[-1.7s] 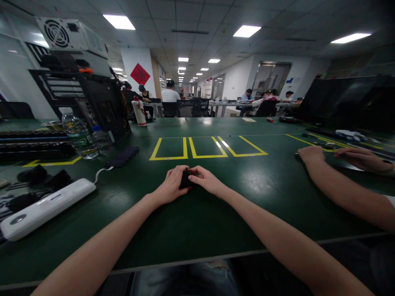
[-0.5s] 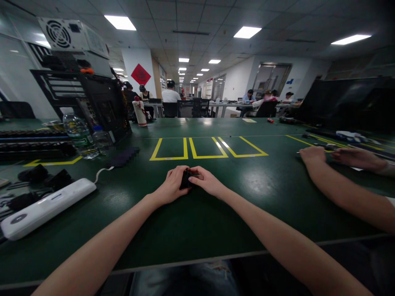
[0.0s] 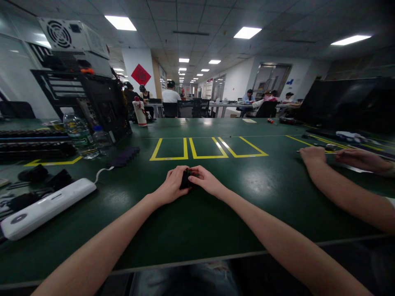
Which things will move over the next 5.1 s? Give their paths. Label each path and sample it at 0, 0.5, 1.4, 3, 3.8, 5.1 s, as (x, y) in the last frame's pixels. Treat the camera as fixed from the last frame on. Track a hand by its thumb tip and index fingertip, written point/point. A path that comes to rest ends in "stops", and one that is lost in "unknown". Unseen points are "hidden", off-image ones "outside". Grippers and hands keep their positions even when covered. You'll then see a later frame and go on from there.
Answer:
small black plastic device: (185, 179) (186, 180) (177, 173) (113, 213) (184, 180) (186, 179)
left hand: (190, 188)/(192, 170) (190, 188)/(192, 171) (185, 179)/(179, 166) (126, 215)/(125, 192) (189, 190)/(191, 168) (191, 188)/(192, 169)
right hand: (190, 178)/(190, 172) (191, 180)/(191, 173) (192, 183)/(196, 172) (118, 210)/(120, 199) (189, 186)/(188, 174) (190, 177)/(189, 174)

